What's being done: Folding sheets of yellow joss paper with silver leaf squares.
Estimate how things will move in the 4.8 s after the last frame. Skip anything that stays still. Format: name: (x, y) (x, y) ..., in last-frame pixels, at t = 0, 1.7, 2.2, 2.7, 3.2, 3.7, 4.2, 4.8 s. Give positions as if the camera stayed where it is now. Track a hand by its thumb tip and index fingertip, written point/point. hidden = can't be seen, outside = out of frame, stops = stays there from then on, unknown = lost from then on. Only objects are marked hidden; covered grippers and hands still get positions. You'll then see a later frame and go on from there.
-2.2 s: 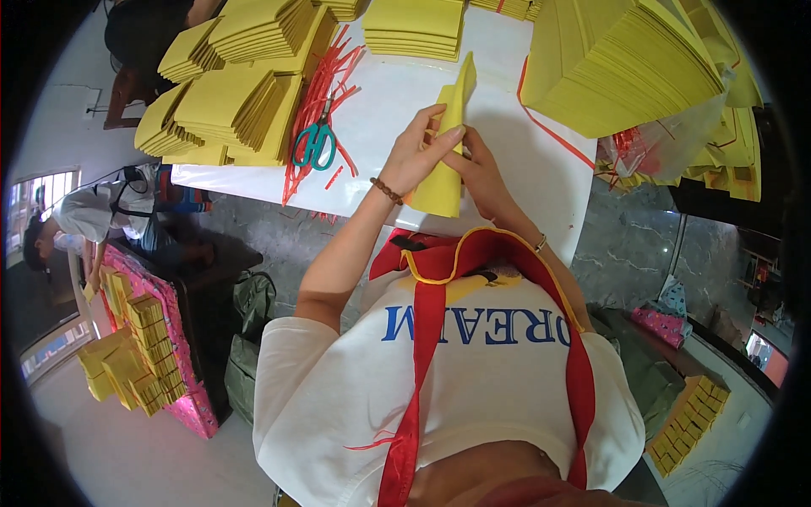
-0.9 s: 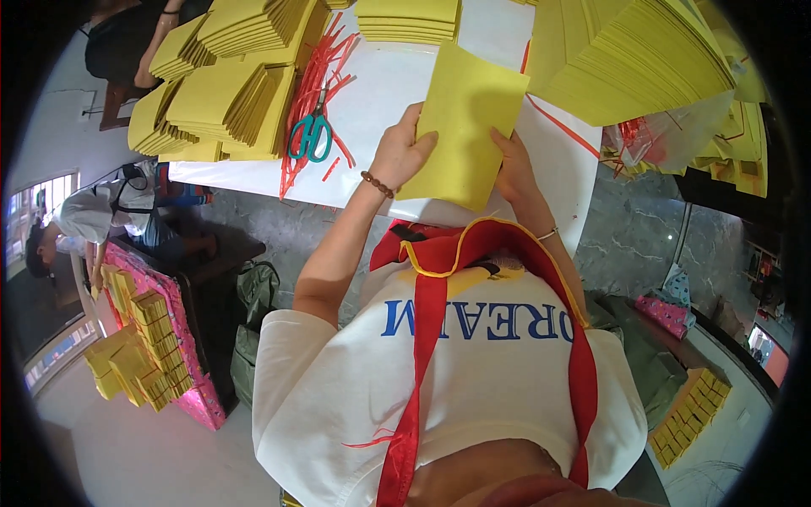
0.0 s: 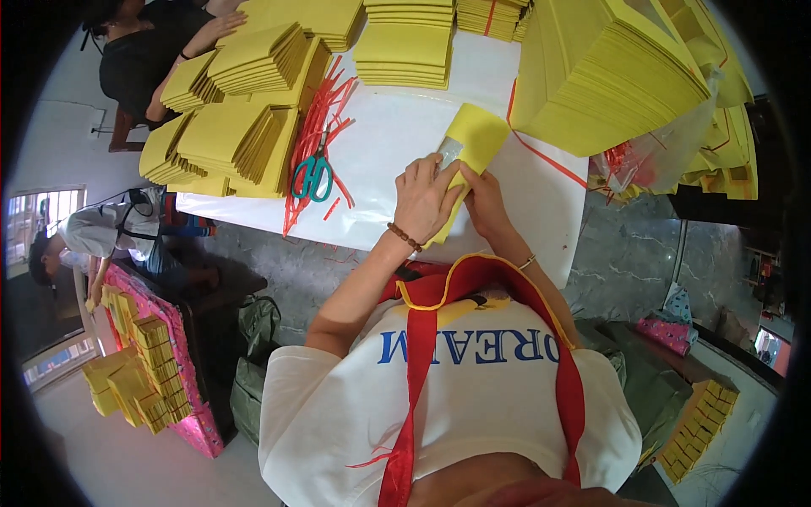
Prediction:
bundle of yellow joss paper with silver leaf squares: (459, 165) (462, 165) (475, 172) (445, 170) (448, 173) (434, 176) stops
left hand: (457, 192)/(453, 156) (420, 154)/(433, 149) (415, 155)/(415, 153) (418, 164)/(414, 151) (442, 172)/(431, 148) (449, 165)/(448, 156) (441, 162)/(448, 167) (448, 163)/(452, 168)
right hand: (464, 166)/(451, 161) (484, 157)/(471, 150) (507, 169)/(487, 161) (485, 171)/(477, 160) (473, 185)/(477, 164) (451, 191)/(457, 167) (470, 171)/(460, 165) (471, 167)/(452, 161)

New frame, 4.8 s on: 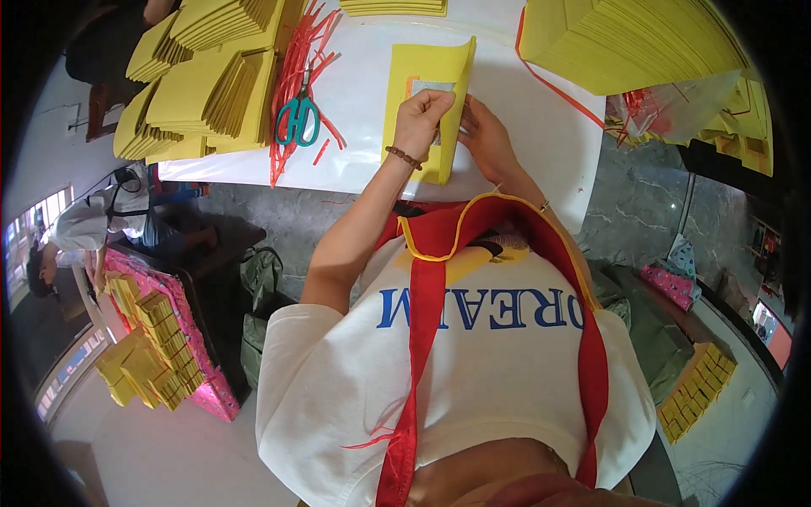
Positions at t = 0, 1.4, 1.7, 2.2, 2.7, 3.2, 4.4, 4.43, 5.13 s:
left hand: (450, 95)/(454, 100) (458, 105)/(451, 83) (433, 105)/(441, 77) (457, 105)/(448, 82) (458, 103)/(447, 81) (458, 107)/(441, 78) (453, 108)/(445, 84) (459, 110)/(447, 85) (435, 104)/(444, 82)

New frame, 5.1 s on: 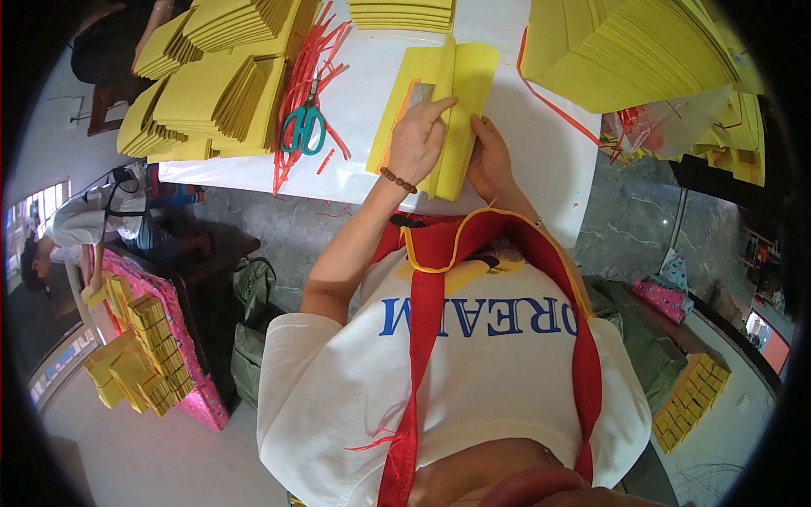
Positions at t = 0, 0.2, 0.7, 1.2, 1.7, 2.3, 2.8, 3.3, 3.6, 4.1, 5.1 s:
left hand: (441, 119)/(451, 98) (457, 124)/(448, 103) (461, 133)/(446, 100) (444, 123)/(445, 101) (464, 135)/(445, 100) (429, 114)/(435, 100) (461, 136)/(444, 100) (439, 118)/(433, 118) (432, 110)/(433, 97) (463, 139)/(445, 105) (435, 118)/(436, 115)

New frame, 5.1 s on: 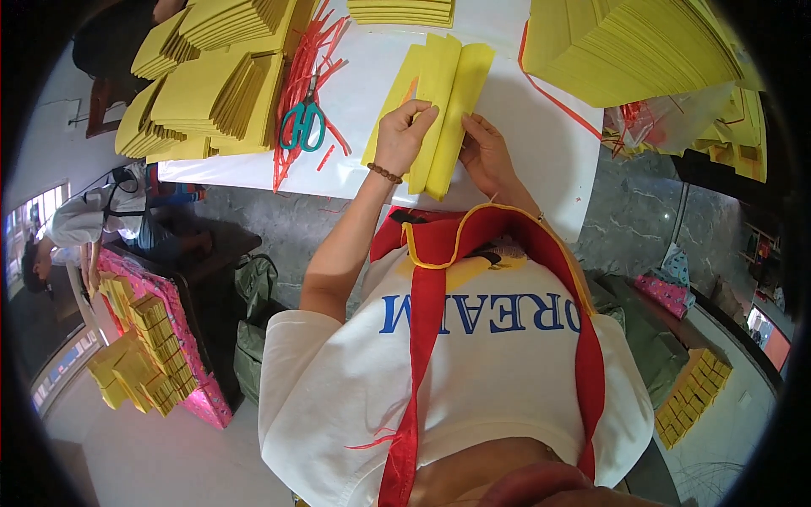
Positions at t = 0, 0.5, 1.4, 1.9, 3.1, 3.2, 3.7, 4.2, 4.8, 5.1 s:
left hand: (436, 112)/(437, 110) (427, 109)/(427, 101) (435, 117)/(436, 112) (458, 129)/(447, 104) (461, 138)/(448, 104) (460, 137)/(448, 105) (458, 136)/(448, 104) (453, 132)/(449, 106) (449, 119)/(445, 118) (460, 124)/(455, 121)
right hand: (469, 114)/(458, 115) (471, 114)/(461, 114) (466, 117)/(457, 114) (468, 117)/(458, 116) (468, 120)/(456, 116) (467, 121)/(455, 117) (469, 120)/(455, 116) (474, 119)/(461, 114) (478, 120)/(472, 114) (481, 121)/(475, 115)

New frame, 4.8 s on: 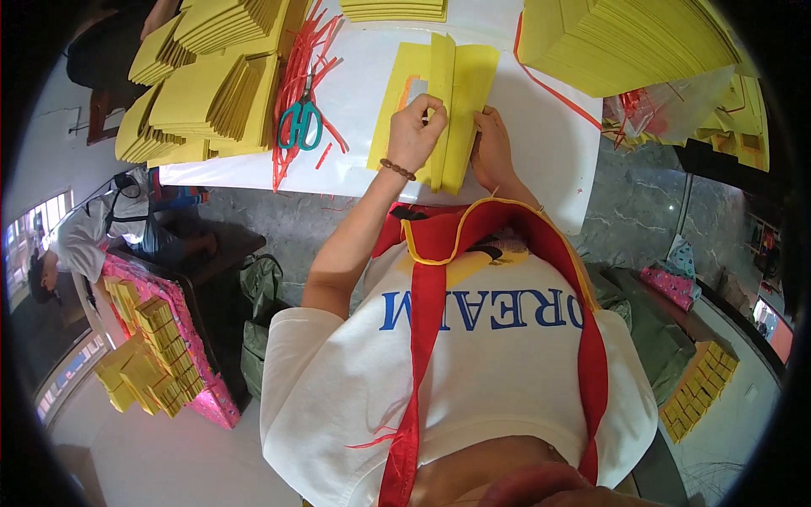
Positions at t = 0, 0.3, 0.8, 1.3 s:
left hand: (446, 113)/(441, 112) (457, 117)/(452, 114) (449, 114)/(444, 106) (462, 116)/(450, 92)
right hand: (475, 113)/(468, 107) (478, 114)/(472, 109) (471, 118)/(484, 98) (479, 108)/(466, 102)

